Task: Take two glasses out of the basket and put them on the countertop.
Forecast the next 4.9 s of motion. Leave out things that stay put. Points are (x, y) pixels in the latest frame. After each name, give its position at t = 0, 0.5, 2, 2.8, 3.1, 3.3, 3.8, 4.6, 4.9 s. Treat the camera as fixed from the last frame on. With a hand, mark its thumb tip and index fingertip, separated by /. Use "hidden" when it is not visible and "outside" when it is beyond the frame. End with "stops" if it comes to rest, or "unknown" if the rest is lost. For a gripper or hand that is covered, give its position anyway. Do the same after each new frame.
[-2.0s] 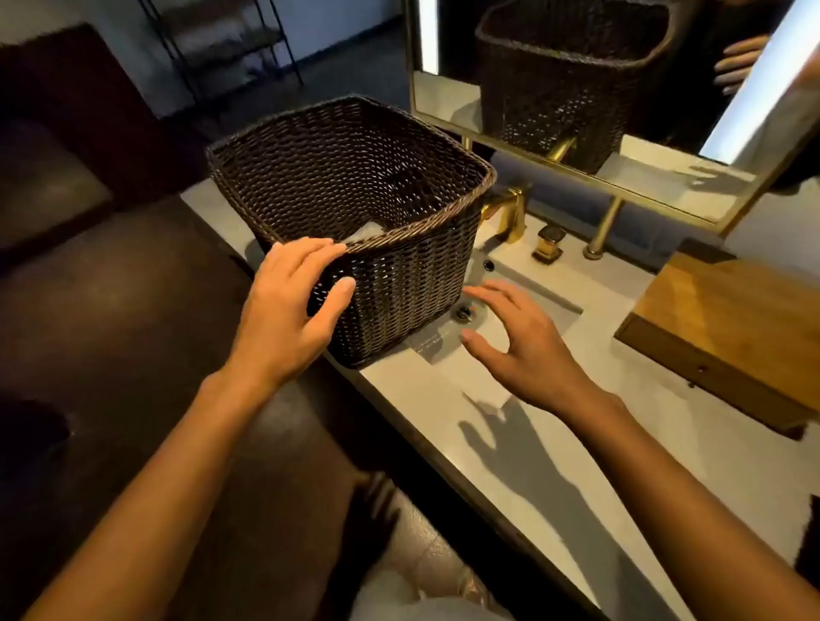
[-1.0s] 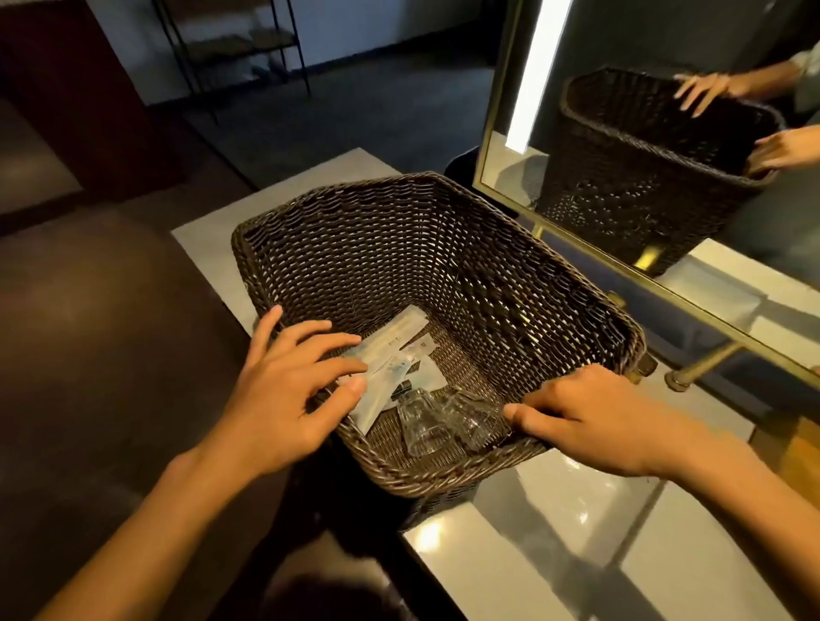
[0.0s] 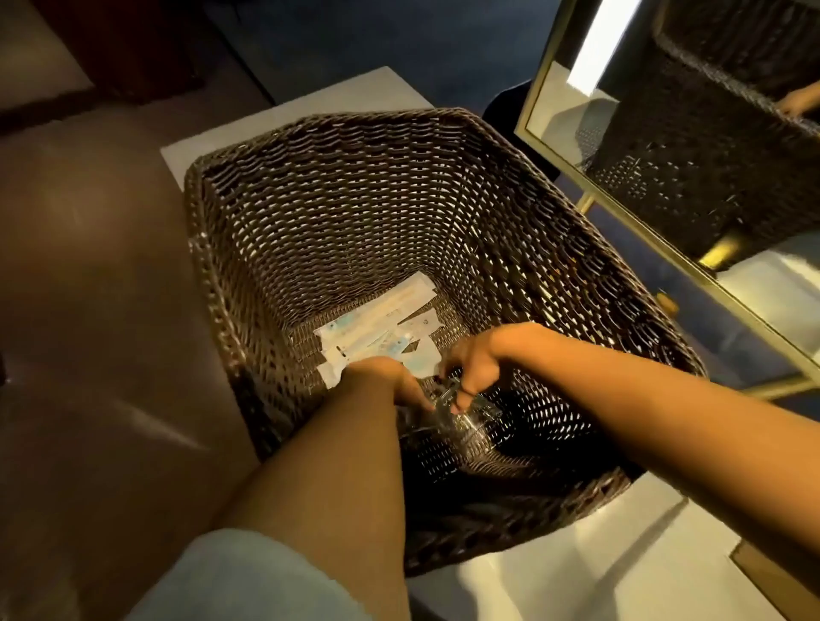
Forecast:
clear drinking glass: (418, 417) (411, 402) outside hidden hidden outside outside outside outside
clear drinking glass: (466, 420) (461, 396) hidden hidden hidden hidden outside outside outside
left hand: (434, 415)/(401, 413) (428, 401)/(412, 394) outside unknown

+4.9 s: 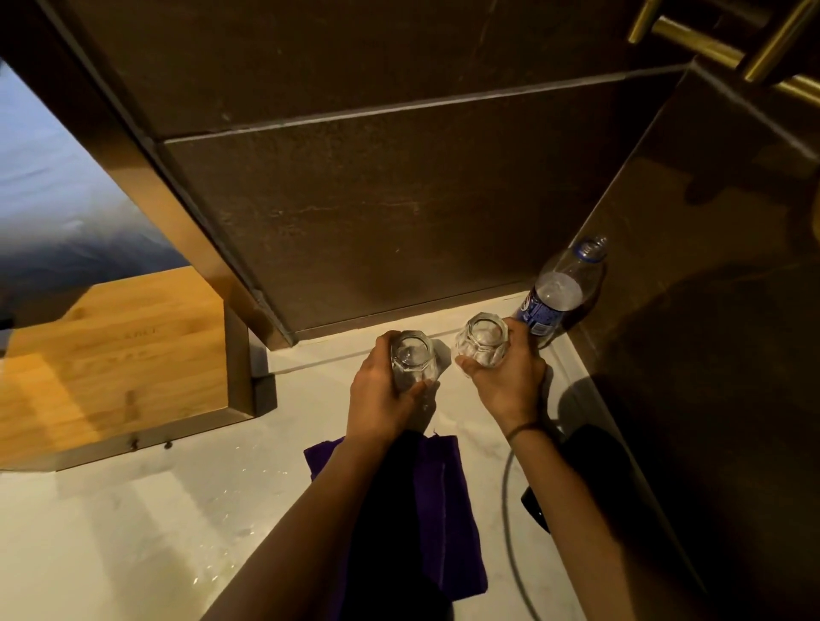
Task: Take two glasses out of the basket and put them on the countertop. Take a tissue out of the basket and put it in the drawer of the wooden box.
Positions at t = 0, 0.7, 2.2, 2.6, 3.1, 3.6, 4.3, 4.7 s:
left hand: (430, 380)/(398, 334) (391, 402)/(366, 359) unknown
right hand: (460, 358)/(498, 325) (455, 401)/(501, 360) outside unknown

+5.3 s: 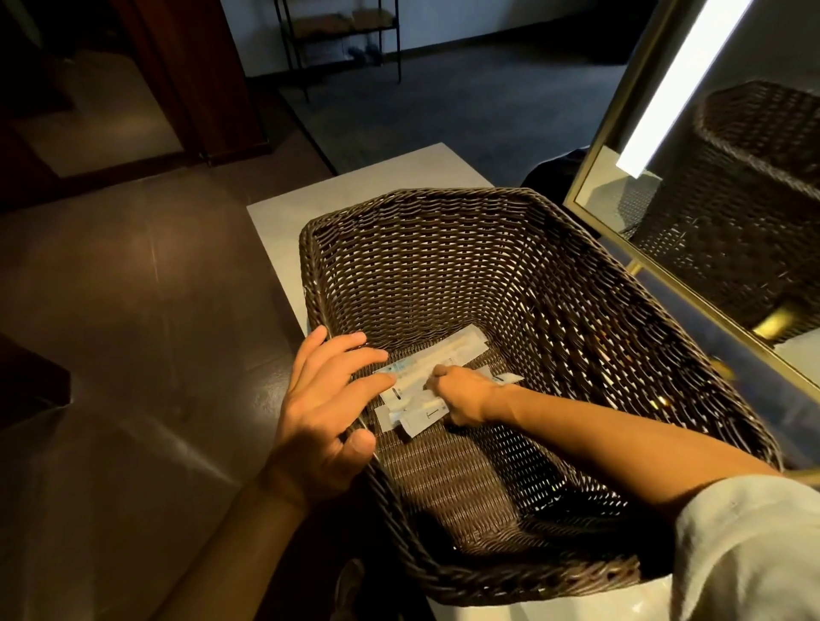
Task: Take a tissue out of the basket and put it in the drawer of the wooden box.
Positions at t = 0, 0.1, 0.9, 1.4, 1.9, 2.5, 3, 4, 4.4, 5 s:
bunch of white tissue packets: (433, 382) (431, 383) (438, 381) (432, 377) (428, 402) (425, 405) (436, 367) (728, 491) outside outside
left hand: (370, 404)/(389, 377) (372, 404)/(391, 377) (368, 395)/(393, 371) (364, 399)/(390, 375) (365, 399)/(387, 377) (369, 402)/(381, 377) (367, 397)/(376, 375) (411, 440)/(385, 397) outside outside
right hand: (451, 410)/(435, 391) (452, 414)/(431, 388) (443, 394)/(438, 389) (443, 385)/(407, 348) (448, 399)/(422, 386) (449, 407)/(423, 386) (464, 379)/(450, 363) (696, 528)/(706, 478) outside outside

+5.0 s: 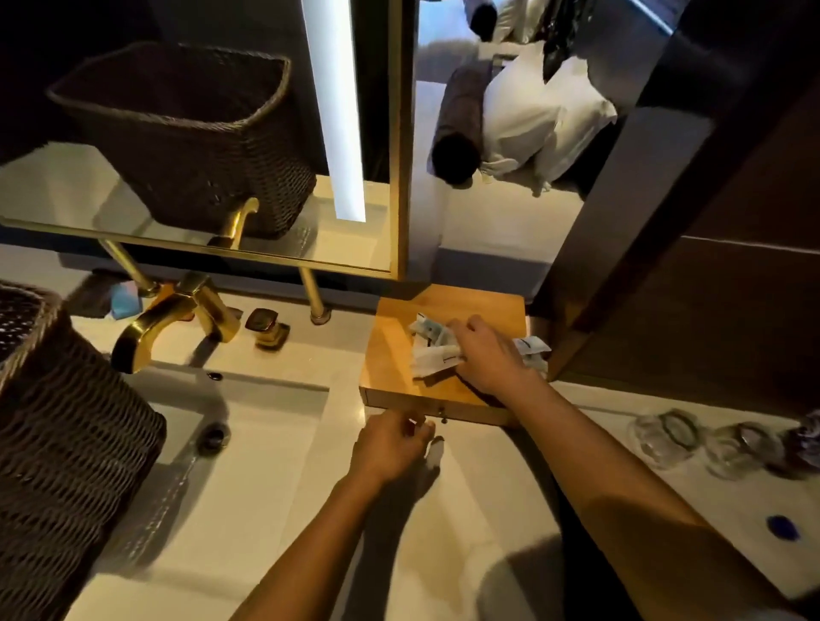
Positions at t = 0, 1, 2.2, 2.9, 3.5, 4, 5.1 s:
bunch of white tissue packets: (448, 347) (458, 343) (389, 387) (420, 435) (446, 425) (445, 427) (454, 405)
wooden box drawer: (439, 407) (444, 420) (446, 452) (446, 452) (446, 452) (446, 452) (442, 446)
left hand: (438, 422)/(429, 424) (439, 442)/(451, 450) (403, 514)/(406, 452) (414, 519)/(408, 459) (447, 442)/(435, 404) (453, 445)/(441, 409) (439, 346)/(438, 312)
right hand: (451, 361)/(449, 325) (439, 364)/(457, 321) (379, 399)/(378, 387) (435, 436)/(437, 406) (454, 440)/(447, 414) (451, 447)/(454, 407) (433, 481)/(424, 486)

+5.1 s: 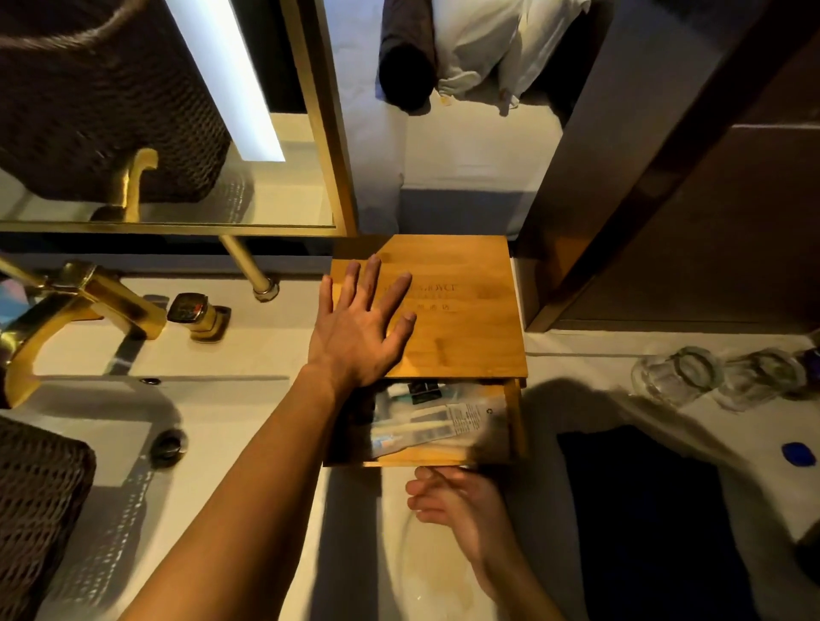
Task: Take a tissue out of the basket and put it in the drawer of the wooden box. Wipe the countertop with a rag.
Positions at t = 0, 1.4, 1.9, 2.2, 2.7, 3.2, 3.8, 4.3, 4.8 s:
wooden box drawer: (427, 435) (431, 398) (432, 388) (429, 382) (432, 384) (424, 383) stops
purple rag: (653, 525) (653, 525) (653, 525) (653, 525) (653, 525) (659, 533) outside outside outside
left hand: (409, 312)/(404, 269) (407, 308)/(401, 268) (406, 308)/(402, 267) (406, 310)/(402, 268) (409, 312)/(401, 270) (387, 369)/(383, 328) outside/(309, 590) stops
right hand: (422, 472)/(413, 480) (414, 415)/(408, 423) (415, 398)/(410, 402) (414, 392)/(409, 397) (425, 386)/(425, 413) (600, 498)/(623, 461) (591, 584)/(614, 529) (502, 558)/(528, 502) (442, 583)/(438, 513)

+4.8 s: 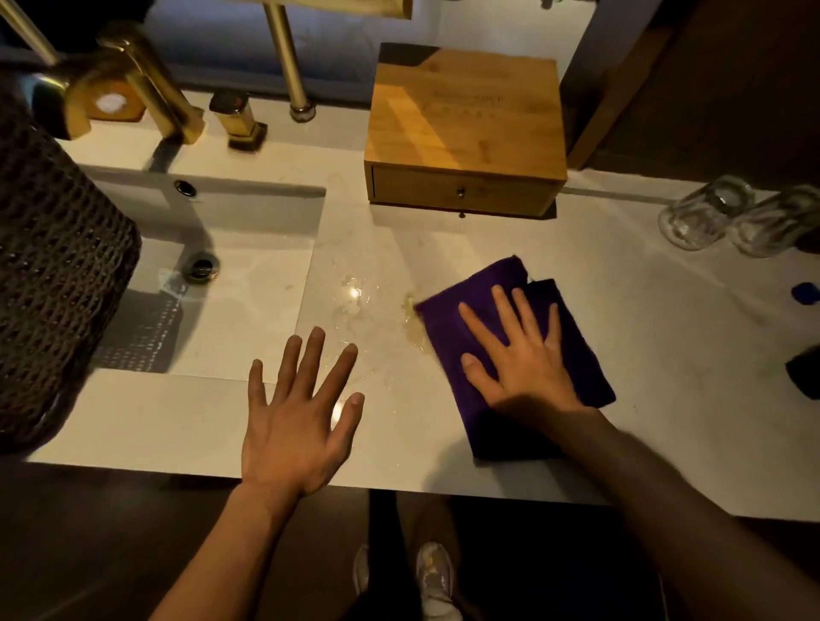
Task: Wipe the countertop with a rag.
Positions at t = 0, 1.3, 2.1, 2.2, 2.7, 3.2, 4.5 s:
purple rag: (512, 359) (565, 382) (442, 360) (486, 391) (605, 439) (397, 308) (651, 378)
left hand: (354, 397)/(347, 345) (350, 398)/(334, 348) (341, 393)/(303, 343) (342, 393)/(307, 344) (343, 393)/(310, 349) (339, 392)/(298, 349) (366, 409)/(347, 357)
right hand: (467, 354)/(467, 301) (531, 397)/(507, 348) (422, 394)/(379, 359) (473, 429)/(426, 394) (562, 431)/(575, 384) (358, 300)/(371, 254) (584, 372)/(587, 320)

